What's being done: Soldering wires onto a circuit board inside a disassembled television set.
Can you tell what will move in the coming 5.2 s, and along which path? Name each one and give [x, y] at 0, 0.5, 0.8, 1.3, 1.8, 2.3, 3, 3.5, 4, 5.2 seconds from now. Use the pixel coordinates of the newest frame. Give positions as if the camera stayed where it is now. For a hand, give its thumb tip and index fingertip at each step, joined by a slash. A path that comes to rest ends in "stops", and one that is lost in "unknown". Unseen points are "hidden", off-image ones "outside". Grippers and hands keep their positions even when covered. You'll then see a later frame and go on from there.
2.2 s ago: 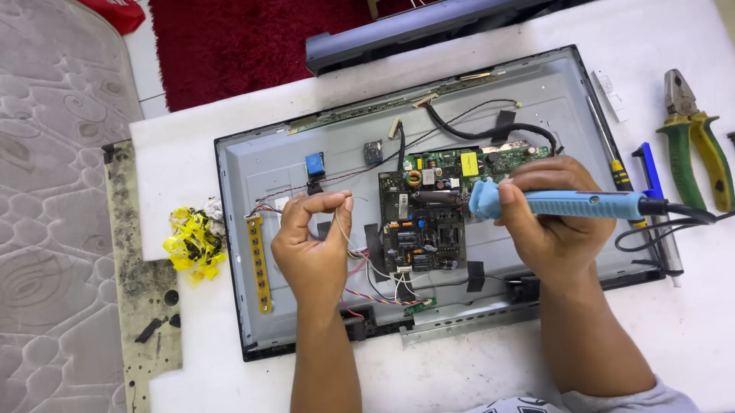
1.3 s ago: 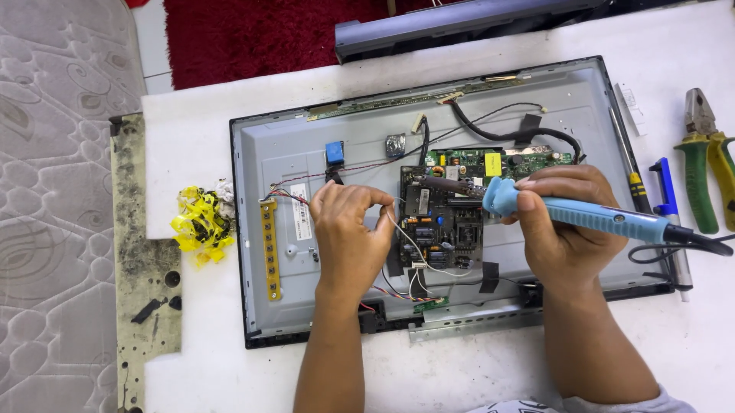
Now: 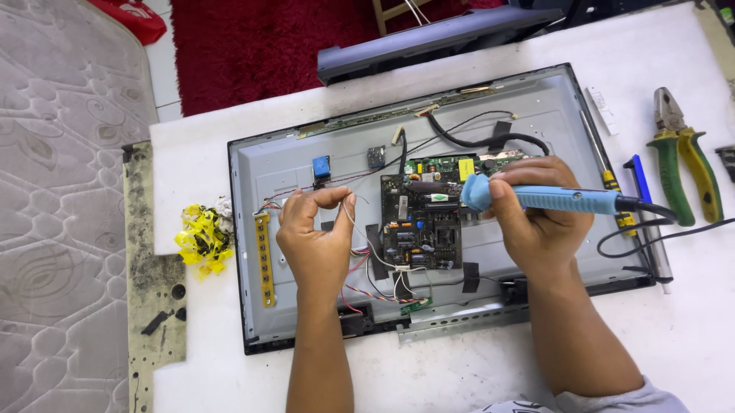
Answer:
light blue soldering iron: [526, 196] [535, 193] [533, 192] [520, 195] [513, 201] stops
thin silvery-white wire: [373, 250] [410, 229] [406, 226] [413, 227] [413, 229] [413, 227] stops
left hand: [351, 196]/[345, 193] [397, 174]/[396, 155] [392, 175]/[391, 157] [393, 173]/[394, 156] [394, 175]/[394, 163] [387, 178]/[389, 164] stops
right hand: [492, 181]/[500, 183] [500, 174]/[510, 177] [499, 176]/[508, 177] [486, 180]/[496, 180] [480, 184]/[491, 182] [476, 188]/[485, 182] [475, 189]/[483, 184] [475, 190]/[485, 184] stops

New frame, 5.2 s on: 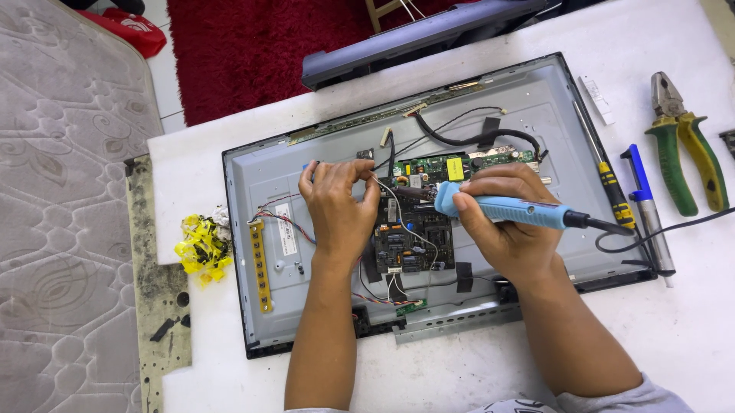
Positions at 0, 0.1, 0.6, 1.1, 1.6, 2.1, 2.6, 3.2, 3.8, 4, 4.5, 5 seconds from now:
light blue soldering iron: [489, 206] [495, 207] [504, 205] [501, 205] [503, 208] [506, 205] [506, 207] [501, 212] stops
thin silvery-white wire: [405, 228] [407, 230] [407, 229] [412, 234] [420, 232] [426, 230] [427, 228] [438, 227] stops
left hand: [369, 179]/[374, 168] [374, 179]/[380, 168] [378, 179]/[381, 169] [386, 185]/[389, 175] [389, 192]/[393, 178] [392, 190]/[396, 179] [391, 198]/[396, 186] [393, 198]/[401, 187] stops
right hand: [454, 191]/[465, 188] [461, 191]/[471, 187] [469, 188]/[481, 188] [465, 190]/[476, 190] [466, 191]/[476, 191] [471, 188]/[482, 190] [467, 188]/[480, 191] [464, 193]/[475, 198] stops

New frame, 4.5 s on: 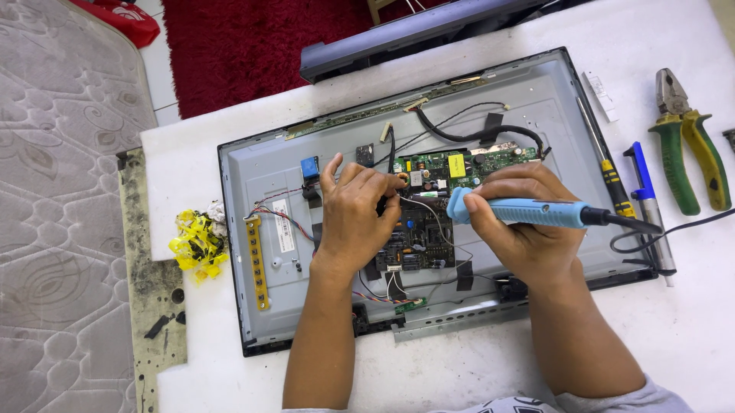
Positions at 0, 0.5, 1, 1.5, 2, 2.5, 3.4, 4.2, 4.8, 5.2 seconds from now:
thin silvery-white wire: [439, 224] [438, 224] [436, 226] [437, 226] [441, 224] [456, 235] [448, 231] [450, 231] [445, 238] [444, 237]
left hand: [392, 197]/[401, 186] [392, 197]/[402, 186] [393, 197]/[402, 186] [388, 201]/[398, 188] [387, 202]/[399, 183] [395, 197]/[409, 185] [393, 206]/[404, 195] [395, 200]/[407, 194] [393, 217]/[402, 220] [394, 213]/[402, 221]

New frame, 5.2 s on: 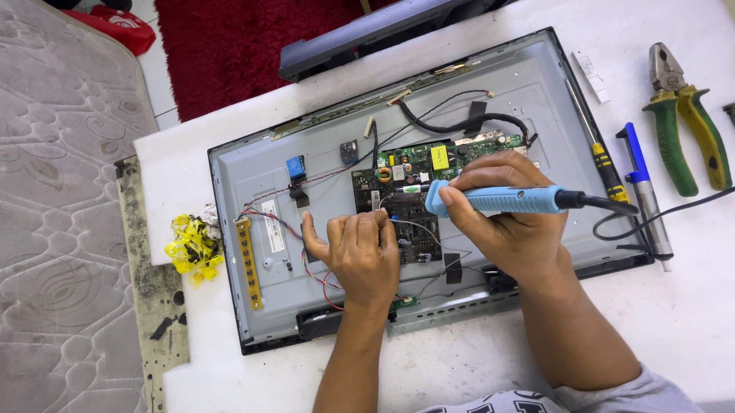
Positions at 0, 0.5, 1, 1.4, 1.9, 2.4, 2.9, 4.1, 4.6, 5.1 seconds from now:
light blue soldering iron: [481, 198] [474, 200] [472, 199] [470, 198] [477, 201] [473, 202] [469, 203] [480, 208] [479, 211] [470, 212]
thin silvery-white wire: [427, 232] [431, 231] [430, 230] [430, 233] [431, 232] [431, 232] [432, 232] [427, 253] stops
left hand: [377, 210]/[384, 217] [379, 213]/[386, 217] [380, 213]/[388, 217] [381, 217]/[389, 221] [379, 215]/[387, 219] [378, 214]/[387, 221] [381, 213]/[388, 220] [379, 227]/[381, 236] stops
right hand: [444, 185]/[454, 186] [435, 187]/[447, 187] [432, 188]/[444, 186] [434, 185]/[445, 184] [437, 188]/[450, 188] [435, 188]/[447, 188] [430, 190]/[444, 189] [435, 200]/[453, 191] [436, 202]/[453, 197] [427, 202]/[444, 197]

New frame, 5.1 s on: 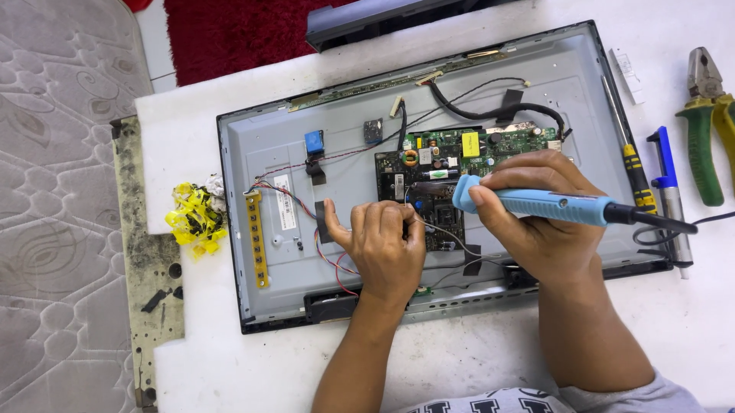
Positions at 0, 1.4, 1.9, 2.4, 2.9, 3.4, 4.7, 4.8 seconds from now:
light blue soldering iron: [518, 200] [520, 201] [532, 201] [519, 201] [516, 195] [524, 194] [534, 186] [529, 186]
right hand: [470, 186]/[490, 182] [472, 185]/[492, 182] [483, 183]/[505, 181] [473, 185]/[491, 184] [470, 183]/[488, 181] [479, 179]/[497, 177] [489, 171]/[504, 179] [485, 171]/[501, 179]

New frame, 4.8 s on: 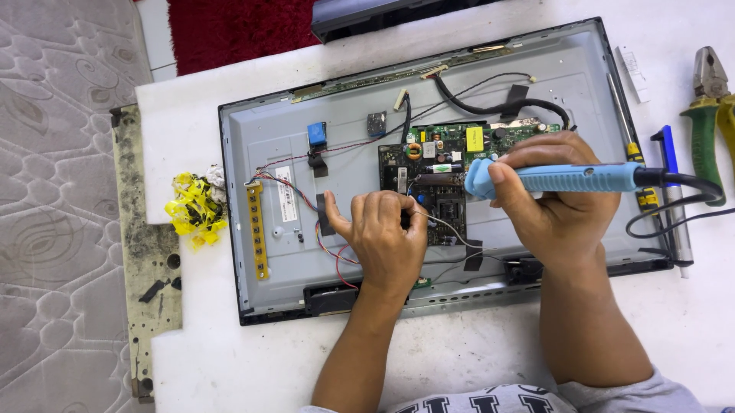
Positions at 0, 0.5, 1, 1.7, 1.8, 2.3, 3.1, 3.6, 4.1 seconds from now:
light blue soldering iron: [535, 179] [540, 185] [536, 183] [538, 196] [534, 198] [528, 196] [547, 197] [543, 199] [537, 194]
thin silvery-white wire: [456, 234] [456, 233] [454, 238] [453, 235] [453, 234] [455, 224] [462, 227] stops
left hand: [408, 203]/[408, 212] [406, 203]/[407, 212] [406, 206]/[407, 212] [403, 205]/[406, 208] [402, 205]/[407, 207] [407, 195]/[407, 196] [414, 198]/[417, 201] stops
right hand: [491, 164]/[506, 172] [494, 168]/[513, 169] [493, 165]/[510, 170] [494, 177]/[512, 177] [487, 180]/[506, 179] [481, 181]/[499, 178] [497, 178]/[517, 177] [492, 180]/[515, 180] [490, 176]/[510, 177]

